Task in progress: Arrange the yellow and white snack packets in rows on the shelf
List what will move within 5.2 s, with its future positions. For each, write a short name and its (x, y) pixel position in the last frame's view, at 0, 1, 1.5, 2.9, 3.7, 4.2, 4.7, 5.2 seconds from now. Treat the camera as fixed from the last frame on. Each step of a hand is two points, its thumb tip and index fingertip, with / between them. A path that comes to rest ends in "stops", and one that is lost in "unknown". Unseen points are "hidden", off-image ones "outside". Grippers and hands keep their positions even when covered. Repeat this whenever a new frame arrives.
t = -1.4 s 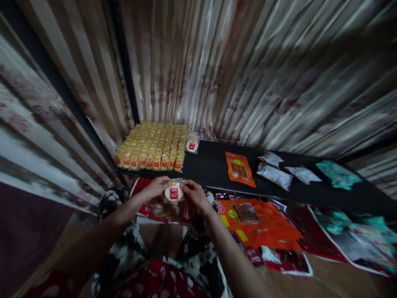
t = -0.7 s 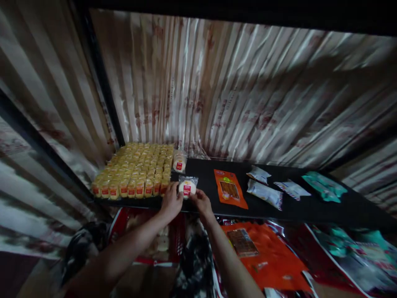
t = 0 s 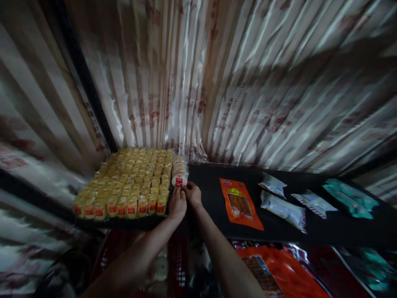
round white snack packet with red label: hidden hidden hidden (154, 268) (177, 247) (194, 232) (191, 206) (179, 186)
left hand: (182, 192)/(180, 187) (182, 188)/(182, 183) (160, 250)/(166, 245) (156, 253)/(158, 255) (169, 252)/(167, 248) (185, 232)/(189, 223) (187, 211)/(192, 197) (184, 211)/(184, 197)
right hand: (183, 186)/(183, 184) (184, 183)/(188, 178) (169, 238)/(165, 233) (158, 269)/(156, 261) (185, 251)/(186, 245) (204, 238)/(211, 225) (196, 209)/(194, 204) (185, 188)/(185, 186)

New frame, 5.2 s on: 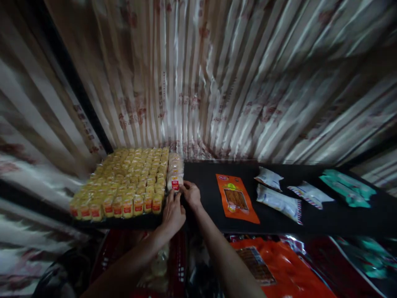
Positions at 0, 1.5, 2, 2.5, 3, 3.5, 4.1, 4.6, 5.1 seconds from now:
round white snack packet with red label: hidden hidden hidden (148, 263) (150, 254) (174, 229) (182, 218) (177, 193) (176, 190)

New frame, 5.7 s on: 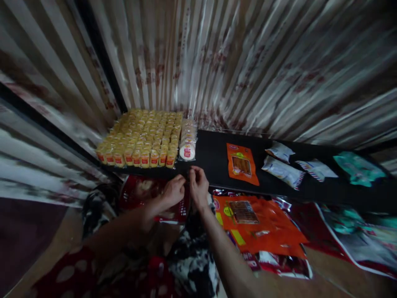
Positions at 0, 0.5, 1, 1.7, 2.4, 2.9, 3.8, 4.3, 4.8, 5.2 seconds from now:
round white snack packet with red label: hidden hidden (162, 204) (173, 187) (191, 162) (188, 157) stops
round white snack packet with red label: hidden hidden hidden hidden hidden hidden hidden hidden (157, 203) (167, 201)
right hand: (193, 171)/(191, 169) (165, 216)/(164, 214) (172, 203)/(170, 201) (183, 185)/(183, 184) (196, 162)/(194, 163) (193, 158)/(194, 155) (163, 200)/(161, 199) unknown

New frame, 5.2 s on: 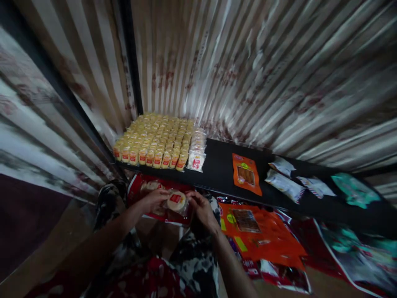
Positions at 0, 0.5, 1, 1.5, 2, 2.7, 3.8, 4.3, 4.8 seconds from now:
round white snack packet with red label: (176, 201) (194, 196) (204, 180) (196, 168) stops
left hand: (171, 198)/(171, 196) (188, 201)/(188, 196) (201, 192)/(197, 189) (196, 178)/(195, 174) (190, 189)/(192, 186) (172, 216)/(176, 214) unknown
right hand: (188, 197)/(186, 197) (213, 190)/(202, 186) (208, 186)/(206, 181) (202, 173)/(201, 168) (224, 199)/(221, 193) (232, 228)/(230, 215) (190, 203)/(185, 200) unknown

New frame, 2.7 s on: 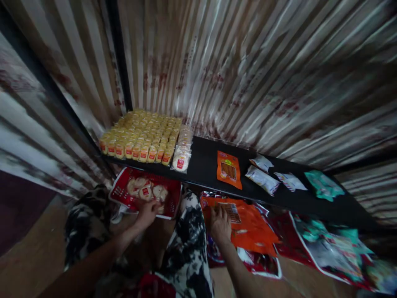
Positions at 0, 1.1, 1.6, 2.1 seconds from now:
right hand: (213, 219)/(212, 207) (173, 194)/(169, 192) unknown

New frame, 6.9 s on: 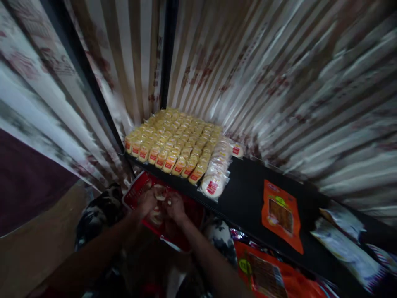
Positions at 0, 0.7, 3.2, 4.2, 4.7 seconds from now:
round white snack packet with red label: (161, 195) (198, 218) (238, 154) stops
left hand: (153, 198)/(158, 198) (196, 202)/(196, 201) (259, 196)/(260, 188) unknown
right hand: (166, 205)/(163, 200) (207, 220)/(206, 217) unknown

